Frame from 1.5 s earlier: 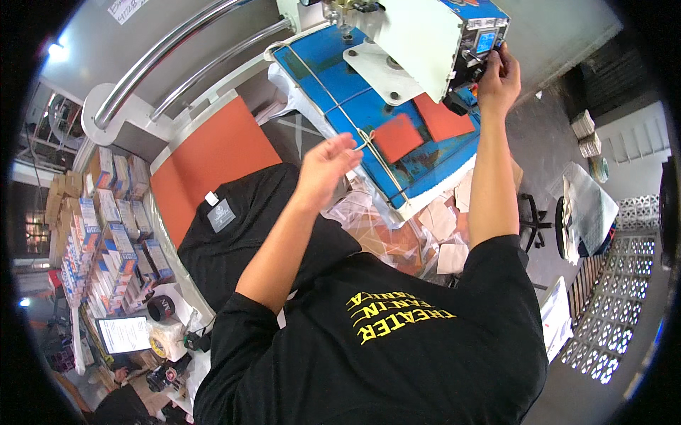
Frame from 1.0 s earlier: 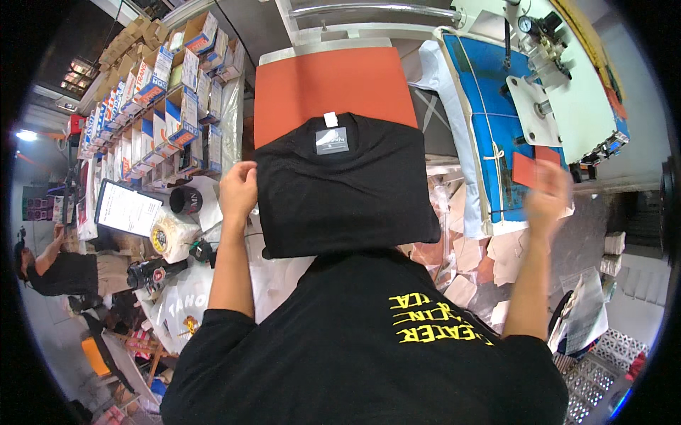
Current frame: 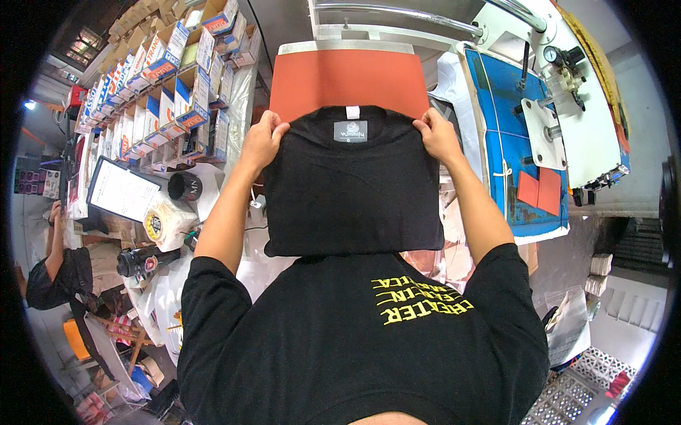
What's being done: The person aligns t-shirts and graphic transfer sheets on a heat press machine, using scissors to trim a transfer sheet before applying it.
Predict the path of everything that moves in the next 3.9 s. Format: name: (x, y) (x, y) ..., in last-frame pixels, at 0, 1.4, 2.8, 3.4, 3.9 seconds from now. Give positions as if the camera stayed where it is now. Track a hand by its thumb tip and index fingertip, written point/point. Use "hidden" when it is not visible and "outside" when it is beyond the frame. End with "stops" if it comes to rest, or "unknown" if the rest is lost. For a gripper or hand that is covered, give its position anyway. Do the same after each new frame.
black t-shirt: (351, 186) (348, 129) (351, 128) (351, 139) (355, 146)
left hand: (285, 129)/(275, 129) (245, 41)/(242, 43) (292, 195)/(272, 173) (276, 227)/(268, 219) (262, 209)/(270, 208)
right hand: (416, 124)/(425, 127) (459, 38)/(460, 40) (409, 209)/(425, 182) (433, 220)/(437, 212) (439, 207)/(430, 206)

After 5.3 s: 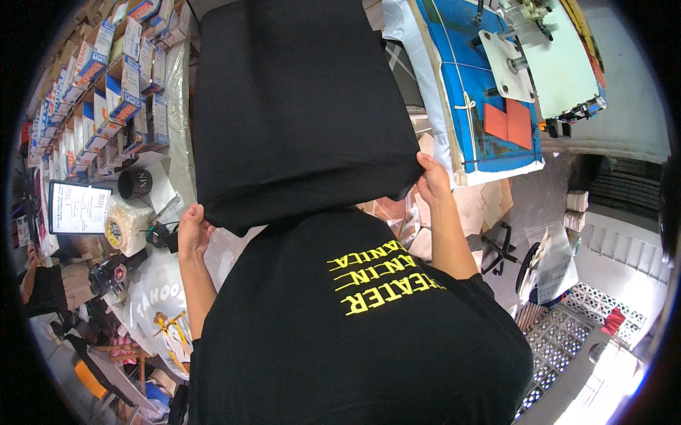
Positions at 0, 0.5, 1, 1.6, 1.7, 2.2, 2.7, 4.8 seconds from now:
black t-shirt: (301, 112) (296, 109) (293, 98) (294, 102) (293, 103) (295, 103) (300, 99) (354, 161)
TAHOO graphic transfer sheet: (168, 324) (168, 324) (168, 324) (168, 324) (168, 324) hidden hidden (184, 241)
left hand: (199, 204)/(205, 203) (221, 193)/(235, 193) (185, 68)/(206, 67) (182, 68)/(191, 65) (182, 68)/(193, 64) (209, 81)/(212, 91) (217, 173)/(226, 171) (51, 215)/(63, 202)
right hand: (420, 153)/(412, 151) (388, 155)/(378, 155) (380, 31)/(368, 35) (398, 36)/(395, 40) (400, 35)/(394, 39) (380, 52)/(379, 60) (391, 144)/(384, 147) (589, 57)/(588, 42)

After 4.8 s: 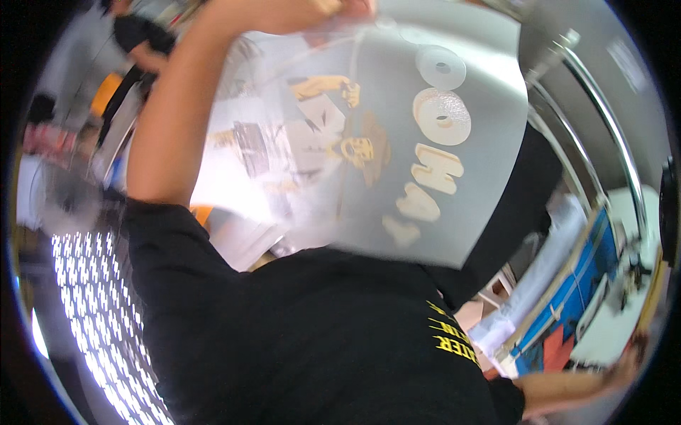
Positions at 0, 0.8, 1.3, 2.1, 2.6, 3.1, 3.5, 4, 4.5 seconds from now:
TAHOO graphic transfer sheet: (356, 143) (482, 173) (482, 176) (480, 181) (472, 181) (462, 186) (486, 177) (480, 181) (479, 181)
black-handled scissors: hidden (454, 279) (455, 277) (480, 264) (502, 248) (524, 276) (457, 304) (443, 289) (430, 292)
left hand: (360, 9)/(364, 19) (455, 193)/(477, 178) (474, 249)/(481, 248) (472, 256)/(480, 258) (462, 262)/(468, 265) (462, 227)/(469, 196) (465, 179)/(480, 168) (457, 250)/(477, 243) (459, 250)/(470, 246)
right hand: (637, 318)/(645, 309) (447, 283)/(448, 276) (454, 275)/(449, 272) (480, 259)/(469, 259) (501, 241)/(493, 242) (522, 271)/(526, 273) (448, 310)/(454, 301) (433, 292)/(436, 284) (414, 295)/(421, 289)

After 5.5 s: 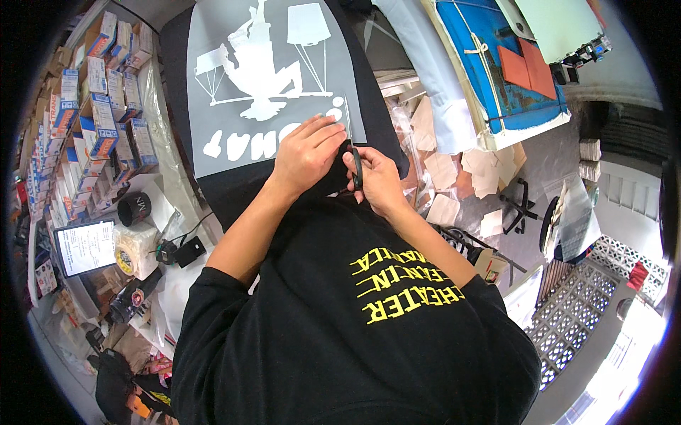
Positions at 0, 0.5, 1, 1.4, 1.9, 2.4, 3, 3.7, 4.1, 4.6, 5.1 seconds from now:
TAHOO graphic transfer sheet: (268, 80) (266, 81) (260, 89) (266, 73) (264, 78) (266, 78) (258, 86) (245, 75) (242, 62) (247, 72) (248, 78)
black-handled scissors: (353, 149) (349, 108) (344, 59) (407, 128) (351, 137) (356, 138) (345, 89) (381, 73) (351, 146) (346, 150) (342, 123)
left hand: (335, 143)/(343, 134) (335, 152)/(338, 146) (332, 182)/(333, 165) (251, 122)/(234, 100) (330, 123)/(330, 97) (331, 109)/(333, 100) (336, 123)/(340, 115) (271, 117)/(245, 100) (267, 120)/(266, 92) (319, 121)/(322, 110) (323, 128)/(327, 118)
right hand: (344, 154)/(343, 156) (338, 111)/(338, 119) (332, 58)/(335, 67) (408, 130)/(403, 127) (347, 150)/(348, 137) (353, 151)/(351, 138) (336, 91)/(335, 91) (378, 83)/(372, 73) (353, 162)/(347, 149) (343, 162)/(342, 150) (333, 127)/(332, 132)

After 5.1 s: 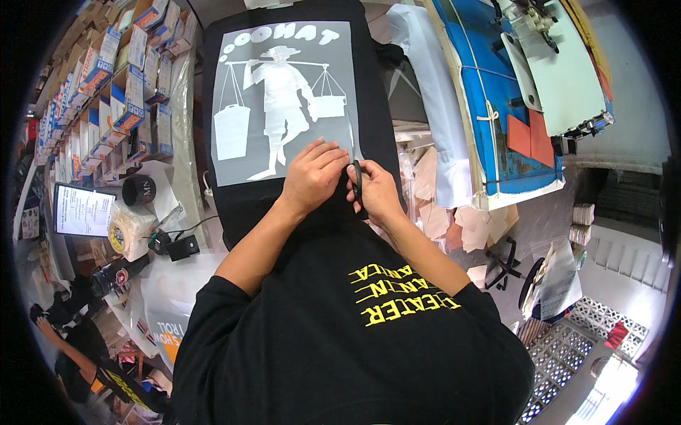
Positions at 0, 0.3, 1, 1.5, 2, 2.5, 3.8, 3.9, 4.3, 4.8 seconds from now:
black-handled scissors: (356, 165) (359, 146) (358, 104) (393, 79) (426, 228) (635, 75) hidden hidden hidden hidden
left hand: (339, 166)/(346, 157) (343, 174)/(348, 165) (340, 194)/(345, 190) (321, 178)/(321, 176) (223, 195)/(215, 187) (270, 175)/(256, 143) (252, 176)/(244, 151) stops
right hand: (348, 166)/(346, 170) (352, 147)/(349, 156) (350, 105)/(351, 113) (387, 80)/(388, 86) (423, 241)/(428, 233) (632, 89)/(635, 77) (352, 156)/(362, 129) stops

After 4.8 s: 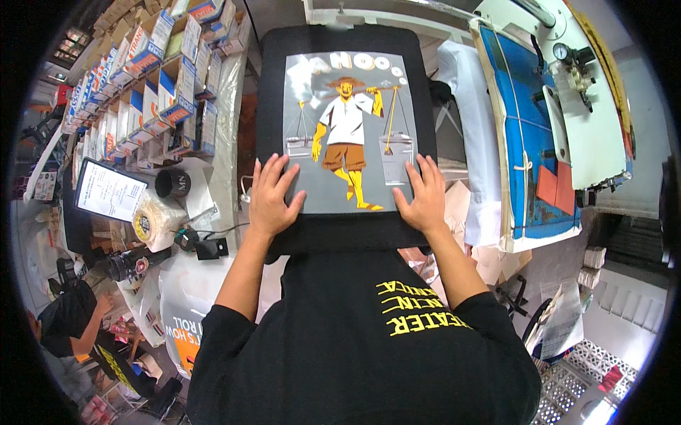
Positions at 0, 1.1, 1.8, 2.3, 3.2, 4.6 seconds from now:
left hand: (300, 193)/(296, 167) (300, 192)/(296, 166) (298, 194)/(294, 167) (245, 99)/(272, 111) (225, 84)/(239, 79) (294, 188)/(291, 176)
right hand: (399, 191)/(410, 164) (398, 189)/(409, 164) (397, 190)/(408, 164) (433, 98)/(411, 105) (453, 93)/(447, 94) (573, 177)/(578, 187)

